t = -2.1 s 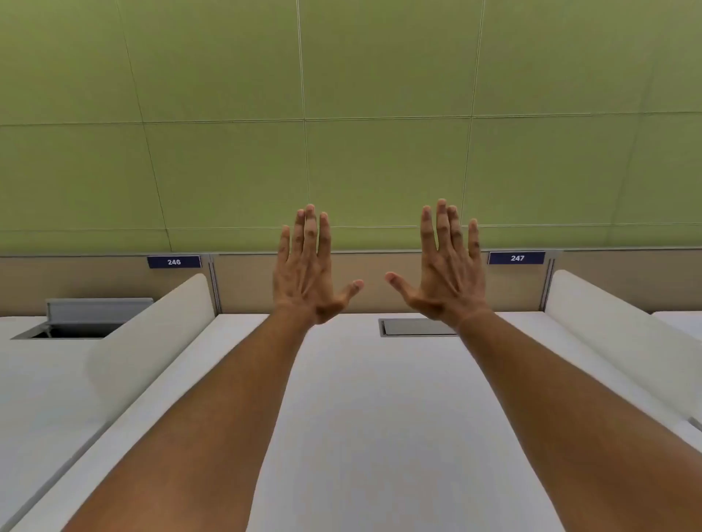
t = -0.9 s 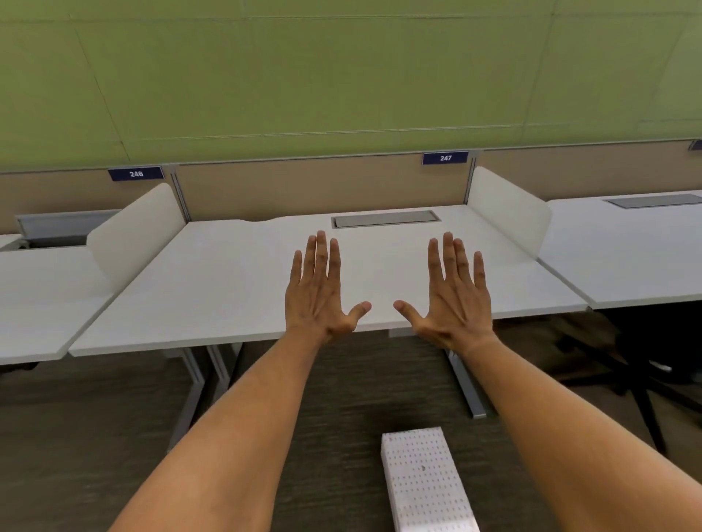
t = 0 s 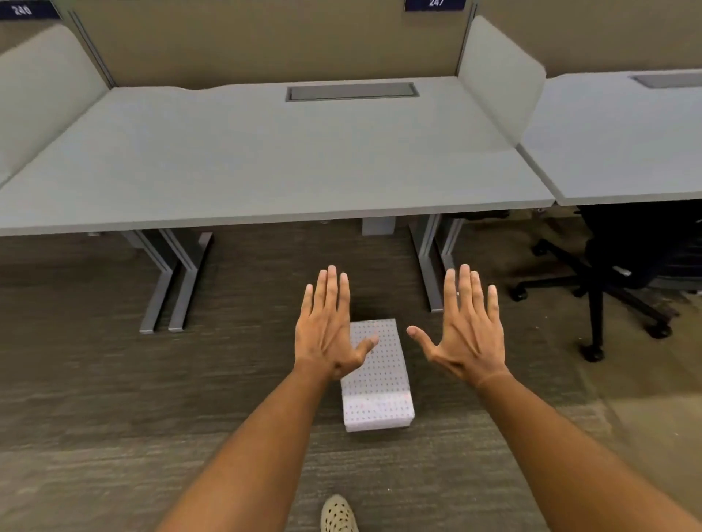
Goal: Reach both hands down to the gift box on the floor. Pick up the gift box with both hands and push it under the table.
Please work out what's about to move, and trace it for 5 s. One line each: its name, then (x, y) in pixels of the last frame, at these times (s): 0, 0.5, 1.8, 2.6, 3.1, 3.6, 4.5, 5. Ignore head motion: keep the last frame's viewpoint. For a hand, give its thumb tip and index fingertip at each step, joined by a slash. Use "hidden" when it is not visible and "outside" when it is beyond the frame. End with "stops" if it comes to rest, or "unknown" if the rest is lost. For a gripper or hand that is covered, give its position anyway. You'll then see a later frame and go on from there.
white gift box with pink hearts: (376, 374) (376, 374) (373, 368) (382, 386) (382, 362) (377, 327) (379, 288) (379, 289)
left hand: (379, 332)/(338, 272) (370, 385)/(339, 339) (343, 396)/(343, 391) (350, 405)/(349, 398) (348, 375)/(347, 369) (349, 336)/(351, 334) (353, 298)/(355, 295) (351, 297)/(354, 295)
right hand: (407, 322)/(451, 271) (389, 372)/(420, 334) (403, 386)/(405, 383) (416, 397)/(415, 397) (416, 372)/(414, 370) (407, 333)/(406, 333) (401, 290)/(402, 290) (401, 291)/(402, 291)

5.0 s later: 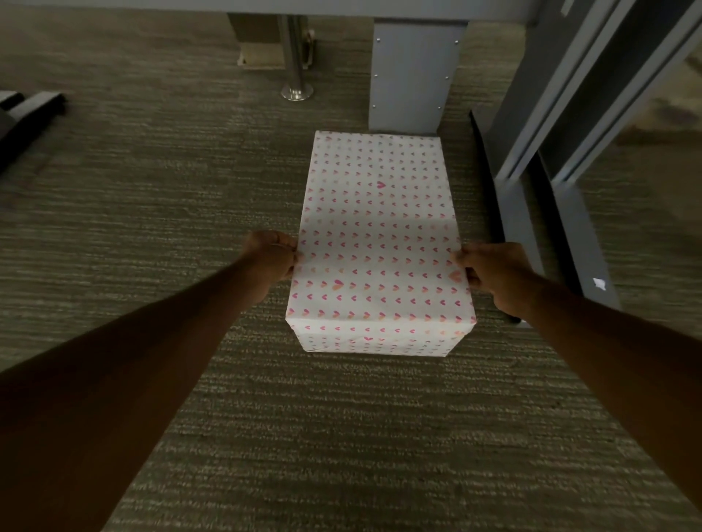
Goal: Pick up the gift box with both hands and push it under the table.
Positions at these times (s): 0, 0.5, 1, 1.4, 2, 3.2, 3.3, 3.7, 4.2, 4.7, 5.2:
white gift box with pink hearts: (380, 241) (377, 243) (380, 243) (380, 243) (380, 243) (386, 234) (391, 229) (434, 211) (463, 211) (468, 213) (467, 217)
left hand: (295, 256)/(303, 249) (303, 252)/(298, 248) (372, 228)/(342, 149) (374, 228)/(342, 141) (371, 226)/(338, 151) (308, 233)/(310, 234) (312, 227)/(315, 227) (354, 213)/(357, 213) (387, 210)/(390, 211) (392, 213)/(393, 213) (408, 210)/(389, 207)
right hand: (451, 255)/(454, 255) (451, 251)/(453, 259) (412, 219)/(459, 158) (406, 217)/(455, 146) (410, 216)/(461, 147) (447, 239)/(451, 242) (452, 236)/(456, 239) (493, 213)/(493, 213) (519, 212)/(522, 213) (523, 213)/(528, 214) (517, 214)/(533, 215)

